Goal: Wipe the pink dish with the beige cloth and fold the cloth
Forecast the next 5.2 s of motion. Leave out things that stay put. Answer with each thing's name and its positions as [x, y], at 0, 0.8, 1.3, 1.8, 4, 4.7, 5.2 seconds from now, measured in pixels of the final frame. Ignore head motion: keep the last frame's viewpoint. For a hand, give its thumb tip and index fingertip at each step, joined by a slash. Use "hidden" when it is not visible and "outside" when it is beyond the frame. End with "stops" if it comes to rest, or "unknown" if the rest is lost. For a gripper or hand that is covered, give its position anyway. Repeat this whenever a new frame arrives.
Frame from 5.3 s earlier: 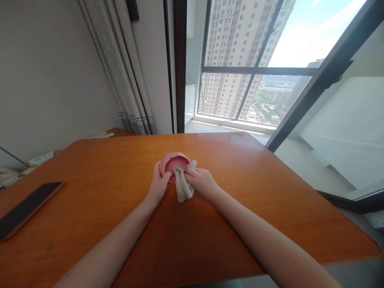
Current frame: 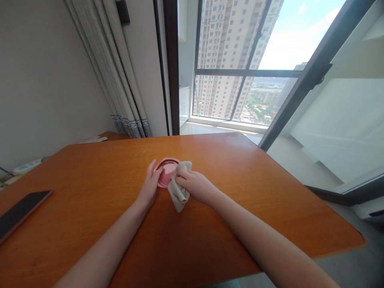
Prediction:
pink dish: [168, 172] [168, 177] [168, 180] [171, 170] [167, 173] [172, 174] [165, 174]
beige cloth: [179, 188] [170, 197] [182, 172] [188, 169] hidden [190, 166] [185, 169]
right hand: [182, 184]/[178, 183] [172, 196]/[162, 189] [179, 175]/[182, 156] [179, 174]/[185, 156] unknown

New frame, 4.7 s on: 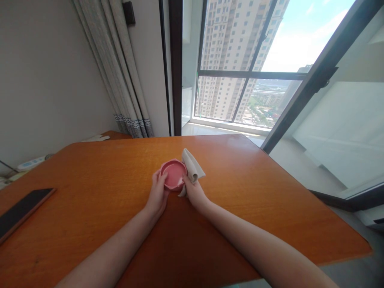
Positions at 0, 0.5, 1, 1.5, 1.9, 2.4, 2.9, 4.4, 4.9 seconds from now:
right hand: [183, 173]/[180, 173] [177, 180]/[172, 181] [185, 171]/[180, 165] [181, 172]/[179, 170] [187, 169]/[180, 171] [188, 167]/[183, 166] stops

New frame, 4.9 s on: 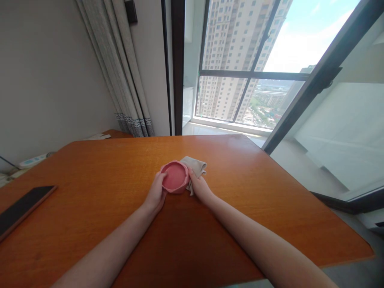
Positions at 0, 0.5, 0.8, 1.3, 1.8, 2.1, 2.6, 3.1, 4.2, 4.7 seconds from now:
pink dish: [175, 177] [172, 176] [174, 177] [174, 174] [216, 164] [241, 157] [239, 158] [237, 159] stops
beige cloth: [194, 169] [198, 168] [197, 170] [180, 183] [180, 183] [180, 183] [180, 183] [180, 183] [164, 171] [179, 171]
left hand: [168, 172]/[169, 169] [162, 168]/[166, 165] [163, 168]/[167, 165] [165, 168]/[168, 165] [186, 186]/[187, 182] [190, 206]/[192, 200] [189, 205]/[191, 199] [186, 200]/[189, 199] [139, 170]/[139, 169] [158, 171]/[159, 168]
right hand: [189, 167]/[185, 165] [200, 162]/[195, 161] [192, 166]/[190, 164] [186, 174]/[188, 157] unknown

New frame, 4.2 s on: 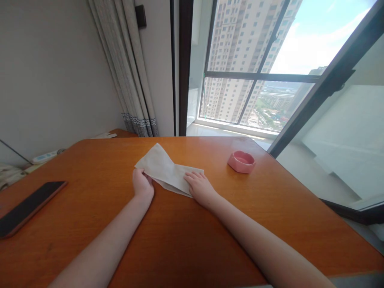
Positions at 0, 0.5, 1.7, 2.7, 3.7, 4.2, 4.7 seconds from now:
beige cloth: [169, 170] [183, 171] [182, 178] [182, 177] [180, 173] [173, 175] [171, 180]
left hand: [145, 169]/[144, 168] [163, 170]/[164, 168] [171, 174]/[173, 164] [166, 174]/[156, 160] [159, 171]/[154, 162] [150, 165]/[143, 159] [184, 184]/[189, 178]
right hand: [190, 187]/[182, 180] [202, 173]/[198, 171] [196, 178]/[198, 168] [199, 176]/[201, 166] [200, 176]/[199, 168] [195, 181]/[192, 177] [191, 180]/[183, 179]

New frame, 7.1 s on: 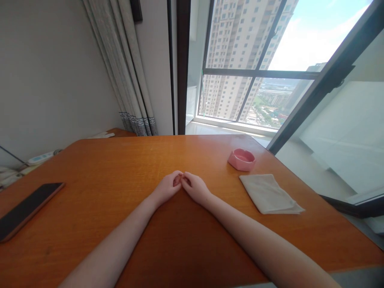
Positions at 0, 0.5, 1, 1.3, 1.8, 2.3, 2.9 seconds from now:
pink dish: [242, 159] [242, 159] [242, 159] [242, 159] [242, 159] [222, 160] [200, 161]
left hand: [184, 183]/[184, 181] [182, 188]/[183, 188] [183, 188]/[184, 187] [183, 188]/[184, 188] [183, 188]/[185, 186] [172, 172]/[175, 172] [183, 183]/[185, 166]

